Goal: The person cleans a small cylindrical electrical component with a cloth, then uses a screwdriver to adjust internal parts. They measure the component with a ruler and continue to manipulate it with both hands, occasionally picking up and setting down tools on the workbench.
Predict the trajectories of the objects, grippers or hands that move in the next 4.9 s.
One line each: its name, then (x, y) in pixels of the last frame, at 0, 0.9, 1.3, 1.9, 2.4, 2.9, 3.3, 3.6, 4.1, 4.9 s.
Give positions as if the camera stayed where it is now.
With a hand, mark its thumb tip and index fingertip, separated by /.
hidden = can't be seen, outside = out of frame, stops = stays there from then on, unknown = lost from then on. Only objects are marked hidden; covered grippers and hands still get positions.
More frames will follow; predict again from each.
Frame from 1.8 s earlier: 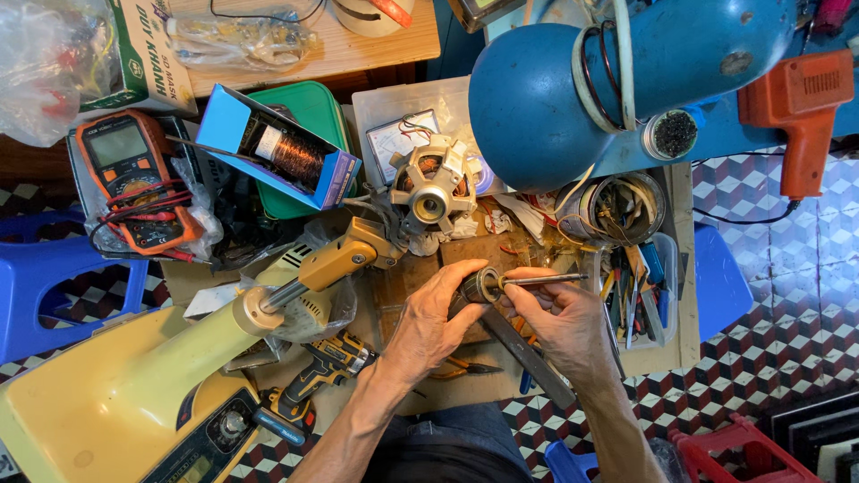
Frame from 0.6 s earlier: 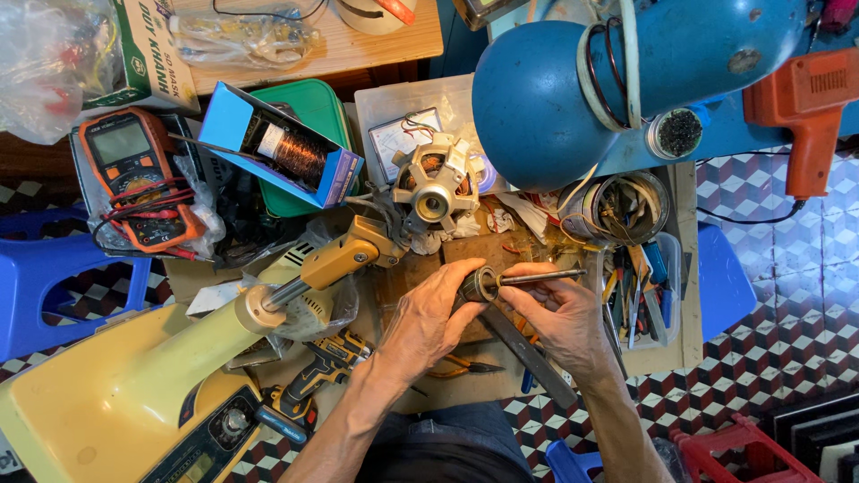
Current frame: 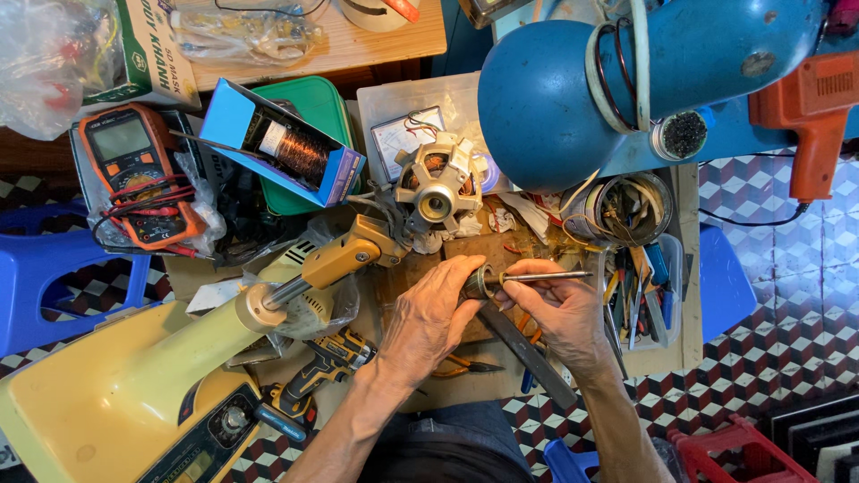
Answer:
motor rotor with steel shaft: (481, 282) (480, 285) (476, 286) (480, 287) (481, 287) (560, 281) (572, 283) (576, 282) (567, 279) (497, 369)
left hand: (477, 306)/(478, 258) (489, 301)/(473, 261) (490, 303)/(469, 264) (497, 307)/(477, 268) (492, 306)/(476, 267) (472, 285)/(455, 248) (472, 282)/(471, 268) (482, 284)/(484, 270) (490, 278)/(502, 268) (488, 401)/(483, 337)
right hand: (515, 289)/(512, 273) (515, 283)/(507, 263) (524, 266)/(509, 269) (528, 264)/(510, 272) (538, 267)/(514, 262) (563, 290)/(561, 262) (571, 293)/(572, 262) (572, 296)/(575, 264) (569, 290)/(568, 267) (481, 368)/(498, 359)

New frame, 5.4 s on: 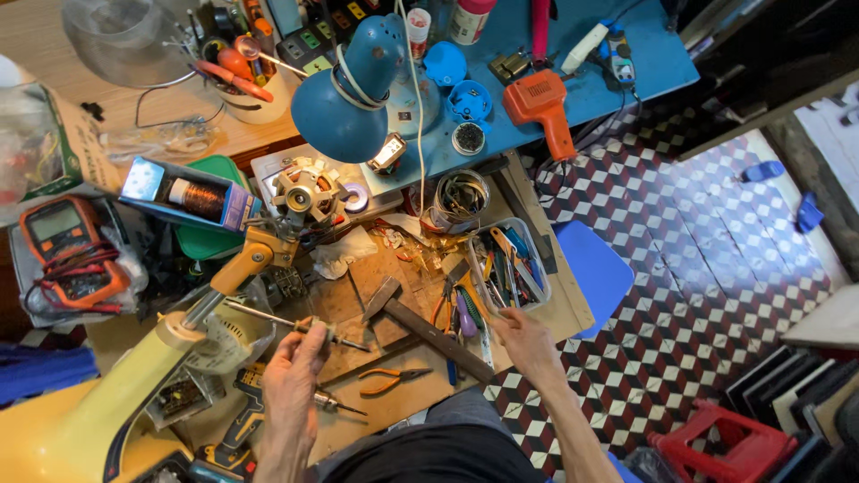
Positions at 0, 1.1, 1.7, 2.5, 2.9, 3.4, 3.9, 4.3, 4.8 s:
motor rotor with steel shaft: (314, 331) (354, 341) (345, 345) (360, 318) (329, 278) (314, 259) (315, 262) (316, 265) (313, 271)
numbered metal ruler strip: (479, 279) (474, 337) (490, 356) (514, 359) (495, 264) (401, 229) (404, 237) (398, 243) (387, 254)
left hand: (316, 329)/(314, 326) (343, 343)/(349, 347) (335, 343)/(340, 348) (349, 317)/(354, 323) (319, 274)/(328, 276) (306, 249)/(314, 255) (304, 253)/(314, 262) (307, 255)/(312, 268) (302, 261)/(315, 271)
right hand: (489, 316)/(500, 307) (461, 347)/(495, 349) (490, 380)/(512, 381) (530, 383)/(527, 369) (499, 299)/(491, 297) (429, 240)/(421, 234) (421, 247)/(422, 239) (409, 256)/(411, 240) (398, 266)/(400, 246)

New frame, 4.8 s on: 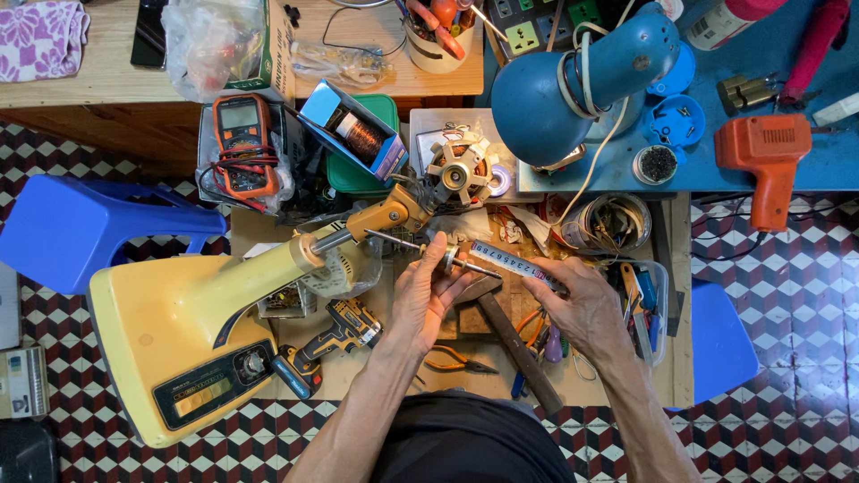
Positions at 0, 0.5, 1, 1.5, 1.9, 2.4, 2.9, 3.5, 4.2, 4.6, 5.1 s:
motor rotor with steel shaft: (442, 255) (439, 258) (439, 257) (435, 258) (458, 267) stops
numbered metal ruler strip: (523, 268) (514, 272) (509, 274) (588, 271) (552, 271) stops
left hand: (437, 243)/(443, 253) (433, 249)/(437, 257) (436, 246)/(434, 257) (434, 246)/(438, 256) (456, 255)/(458, 263) stops
right hand: (529, 284)/(538, 262) (516, 287)/(523, 262) (510, 289)/(519, 268) (576, 280)/(575, 271) (550, 267)/(555, 261) stops

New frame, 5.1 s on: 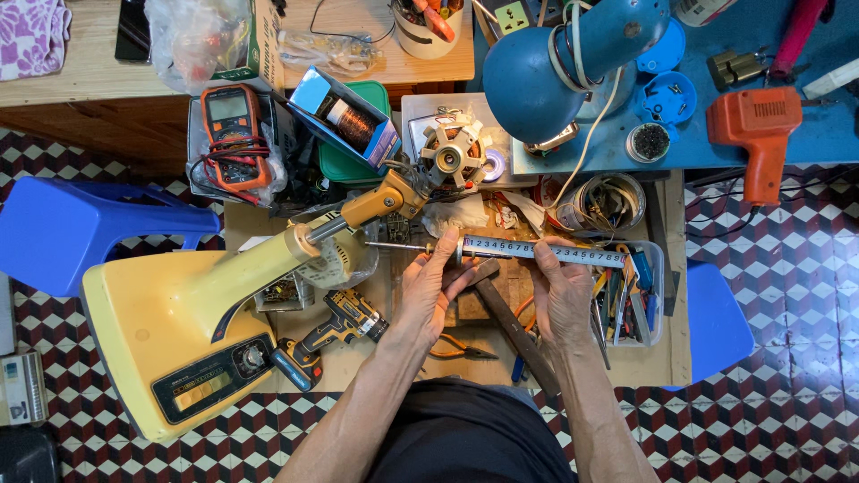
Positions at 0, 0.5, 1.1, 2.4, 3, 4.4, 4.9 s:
motor rotor with steel shaft: (450, 250) (450, 250) (448, 252) (448, 253) (442, 255) (468, 270) (478, 280)
numbered metal ruler strip: (544, 252) (544, 251) (542, 254) (541, 255) (611, 268) (600, 273) (600, 273)
left hand: (449, 237)/(451, 246) (450, 236)/(451, 245) (450, 240)/(450, 248) (448, 241)/(448, 250) (439, 241)/(446, 251) (459, 257)/(469, 271) (479, 284)/(484, 268)
right hand: (541, 251)/(545, 244) (541, 251)/(545, 245) (540, 254)/(544, 247) (538, 257)/(542, 250) (609, 264)/(609, 263) (488, 281)/(489, 267) (496, 291)/(478, 304)

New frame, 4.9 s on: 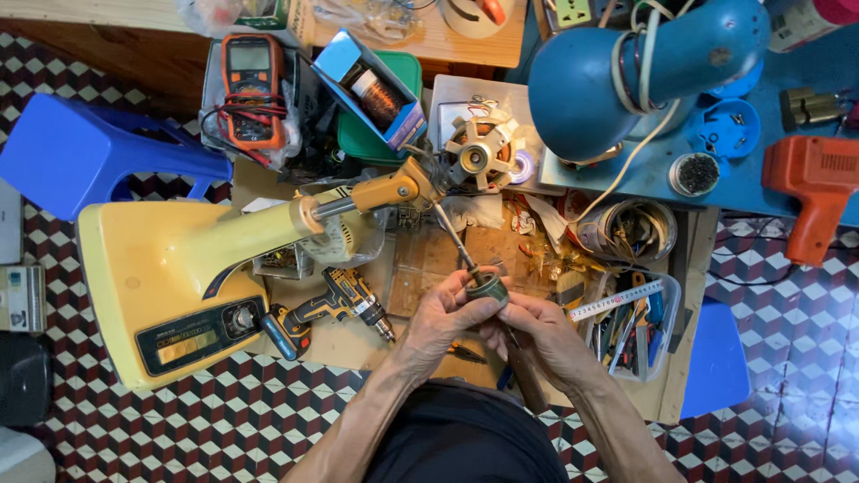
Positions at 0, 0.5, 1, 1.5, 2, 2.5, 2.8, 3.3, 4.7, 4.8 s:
motor rotor with steel shaft: (487, 291) (495, 303) (465, 313) (462, 306) (465, 308) (469, 310) (476, 315) (474, 282) (521, 253) (520, 255)
left hand: (488, 300)/(496, 280) (493, 307)/(514, 304) (467, 309)/(483, 314) (460, 302)/(480, 301) (468, 307)/(481, 303) (465, 311)/(486, 310) (469, 310)/(498, 319) (453, 266)/(494, 272) (504, 247)/(505, 239) (504, 249)/(505, 244)
right hand: (504, 305)/(483, 314) (511, 318)/(497, 332) (477, 335)/(471, 335) (466, 337)/(478, 317) (476, 337)/(485, 318) (483, 337)/(476, 344) (504, 333)/(487, 355) (498, 323)/(524, 289) (507, 268)/(524, 235) (508, 275)/(523, 240)

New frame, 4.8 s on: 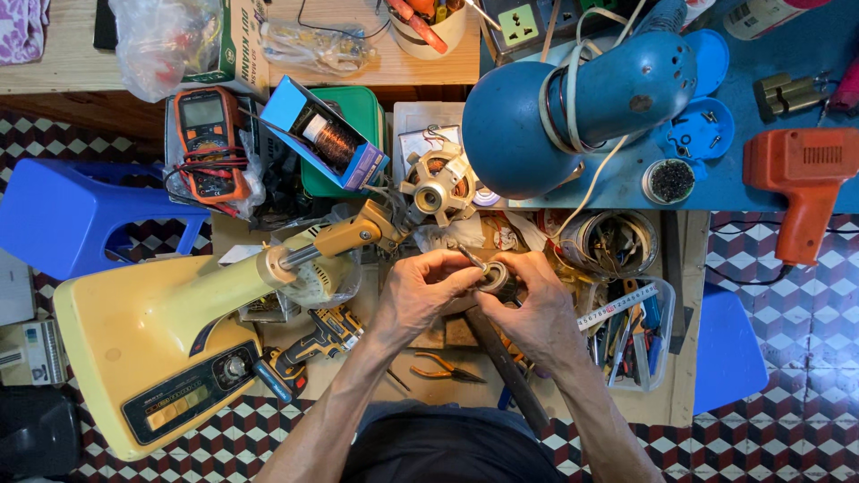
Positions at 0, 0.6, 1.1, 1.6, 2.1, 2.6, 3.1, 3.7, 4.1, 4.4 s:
motor rotor with steel shaft: (494, 278) (499, 291) (500, 293) (496, 295) (491, 299) (487, 298) (482, 295) (484, 299) (480, 306) (479, 312)
left hand: (475, 275)/(477, 267) (476, 301)/(475, 285) (476, 302)/(472, 285) (469, 296)/(466, 279) (469, 301)/(464, 283) (464, 302)/(457, 281) (469, 295)/(473, 269) (465, 307)/(471, 281) (458, 316)/(461, 292) (454, 321)/(457, 303)
right hand: (484, 300)/(497, 261) (486, 313)/(495, 274) (489, 316)/(496, 275) (484, 315)/(494, 276) (478, 322)/(484, 281) (479, 318)/(484, 278) (474, 320)/(477, 276) (473, 322)/(480, 284) (470, 330)/(476, 289) (469, 336)/(477, 292)

